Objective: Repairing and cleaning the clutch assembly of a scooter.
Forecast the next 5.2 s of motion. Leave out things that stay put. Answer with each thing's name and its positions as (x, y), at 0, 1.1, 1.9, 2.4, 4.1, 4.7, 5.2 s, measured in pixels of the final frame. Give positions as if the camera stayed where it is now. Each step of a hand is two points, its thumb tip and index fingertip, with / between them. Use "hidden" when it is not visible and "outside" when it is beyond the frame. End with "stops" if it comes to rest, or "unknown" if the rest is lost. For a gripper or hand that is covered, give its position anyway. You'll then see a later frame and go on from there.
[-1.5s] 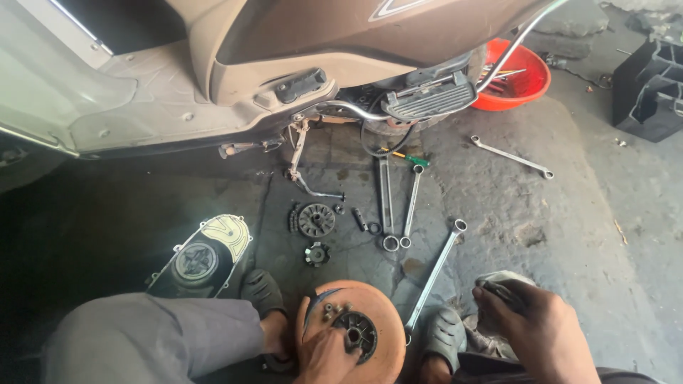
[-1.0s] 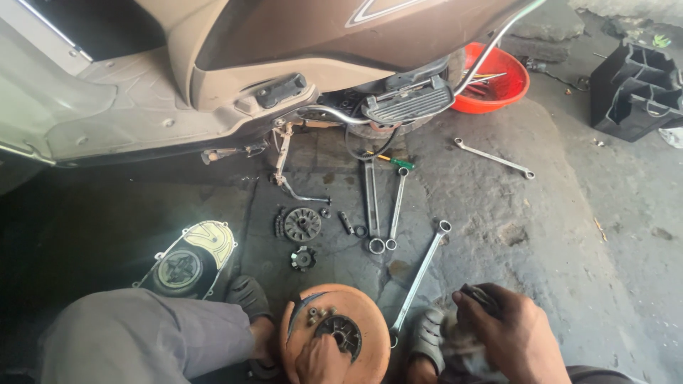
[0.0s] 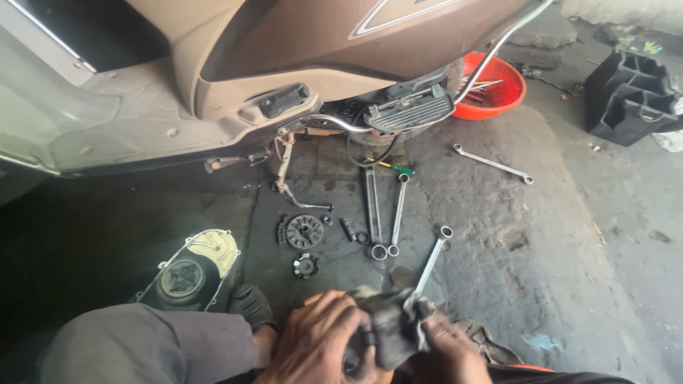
dirty grey rag: (393, 329) (380, 335) (381, 347) (383, 340) hidden (407, 352) (467, 310)
right hand: (431, 319)/(406, 309) (388, 326)/(374, 326) (391, 336)/(381, 346) (413, 311)/(375, 323) (418, 354)/(414, 337) (403, 352)/(394, 358) (498, 280)/(472, 286)

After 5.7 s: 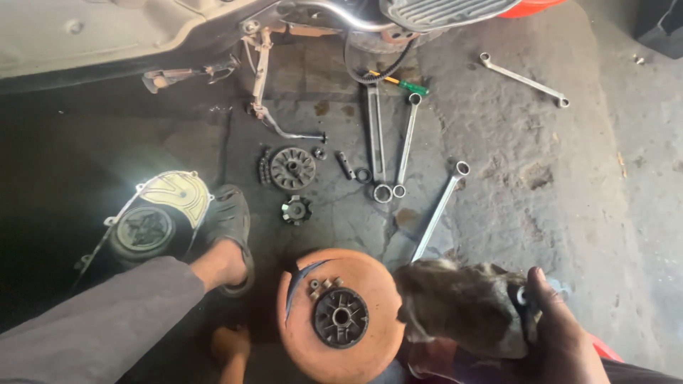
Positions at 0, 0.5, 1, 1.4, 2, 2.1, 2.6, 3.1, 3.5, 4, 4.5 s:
dirty grey rag: (464, 307) (426, 286) (448, 366) (424, 336) (444, 283) (433, 284) (401, 371) (414, 318) (406, 351) (379, 318) (383, 351)
small round roller weight: (522, 295) (459, 296) (465, 358) (461, 346) (484, 284) (479, 286) (438, 315) (386, 351) (391, 375) hidden hidden
hollow steel bushing: hidden (341, 222) (413, 383) (378, 340) hidden hidden hidden (277, 285) stops
left hand: (274, 247)/(272, 243) (334, 234)/(337, 222) outside/(397, 362) (382, 364)/(380, 340) (275, 331)/(280, 311) (290, 324)/(300, 298) outside/(406, 349) (393, 371)/(390, 342) outside/(384, 360) (370, 364)/(364, 332) (370, 381)/(373, 346)
right hand: (533, 274)/(482, 283) (487, 295)/(456, 275) (502, 357)/(444, 315) (493, 343)/(436, 320) (510, 285)/(472, 273) (499, 287)/(465, 275) (418, 338)/(395, 321) (446, 314)/(418, 311) (404, 348)/(392, 321) (392, 352)/(382, 313) (376, 354)/(368, 334)

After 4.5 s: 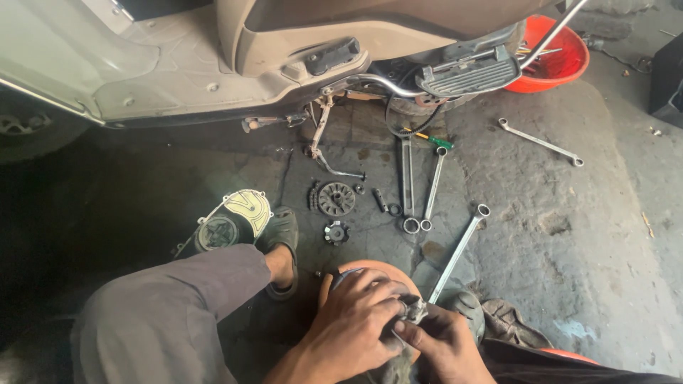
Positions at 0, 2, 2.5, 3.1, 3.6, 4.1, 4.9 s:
dirty grey rag: (408, 323) hidden hidden (423, 306) (421, 308) (427, 307) (423, 298)

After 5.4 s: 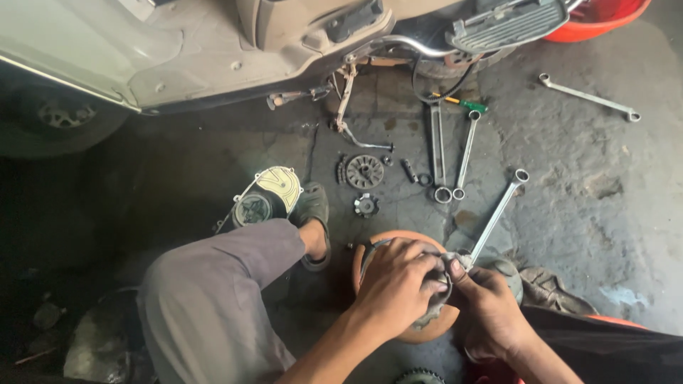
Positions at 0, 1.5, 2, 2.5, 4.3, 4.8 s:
dirty grey rag: (442, 284) (446, 275) (456, 277) (462, 274) (455, 264) (450, 272)
small round roller weight: hidden (438, 275) (450, 274) (456, 271) hidden hidden
left hand: (441, 289)/(437, 267) (440, 284)/(435, 270) (450, 282)/(445, 268) (456, 281)/(449, 266) (371, 285)/(364, 257) (487, 90)/(479, 79)
right hand: (454, 264)/(435, 270) (499, 228)/(486, 245) unknown

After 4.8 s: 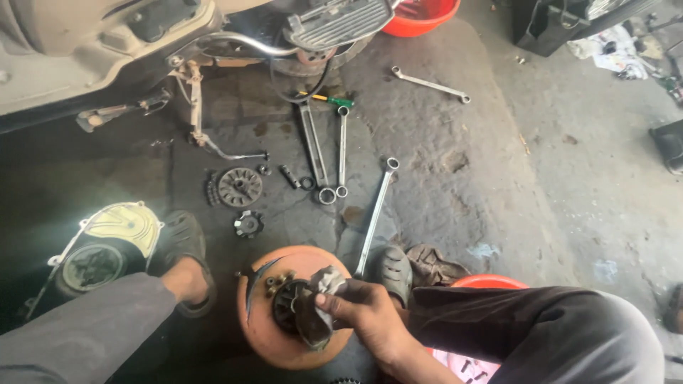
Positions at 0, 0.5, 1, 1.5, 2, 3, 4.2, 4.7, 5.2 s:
dirty grey rag: (318, 304) (322, 302) (336, 294) (324, 296) (329, 299) (395, 242) (409, 261) (418, 261) (408, 267)
left hand: (182, 154)/(199, 121) (223, 381)/(260, 288) (330, 318)/(322, 293) (320, 314)/(315, 294) (329, 309)/(321, 291) (263, 272)/(257, 260) (293, 318)/(288, 305) (264, 285)/(256, 272) (279, 295)/(271, 287)
right hand: (323, 298)/(317, 296) (331, 293)/(320, 293) (344, 291)/(329, 302) (333, 295)/(319, 295) (339, 290)/(326, 287) (482, 211)/(461, 218) (457, 210)/(440, 228) (458, 210)/(439, 227) (446, 212)/(429, 229)

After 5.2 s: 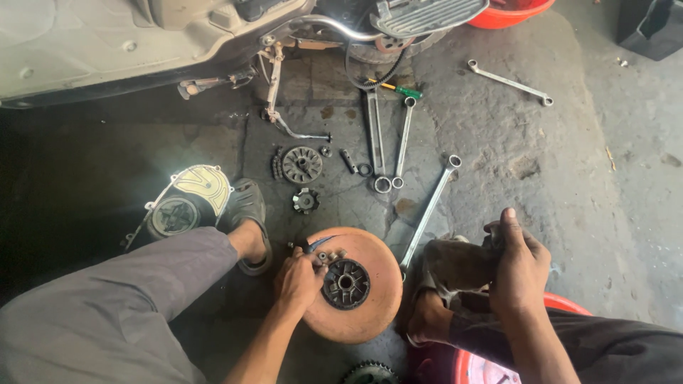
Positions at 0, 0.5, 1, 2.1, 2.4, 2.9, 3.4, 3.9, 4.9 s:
dirty grey rag: (461, 262) (459, 258) (458, 256) (457, 259) (457, 260) (458, 260) (457, 260) (456, 258) (419, 266)
left hand: (325, 269)/(319, 260) (352, 290)/(349, 277) (347, 302)/(349, 284) (350, 296)/(343, 281) (343, 296)/(333, 265) (347, 296)/(323, 257) (352, 290)/(330, 257) (316, 271)/(316, 259) (312, 272)/(308, 269)
right hand: (512, 214)/(490, 228) (512, 211)/(489, 225) (509, 210)/(485, 226) (507, 213)/(485, 227) (505, 212)/(483, 228) (505, 211)/(483, 226) (503, 212)/(481, 227) (502, 211)/(482, 227) (406, 263)/(402, 262)

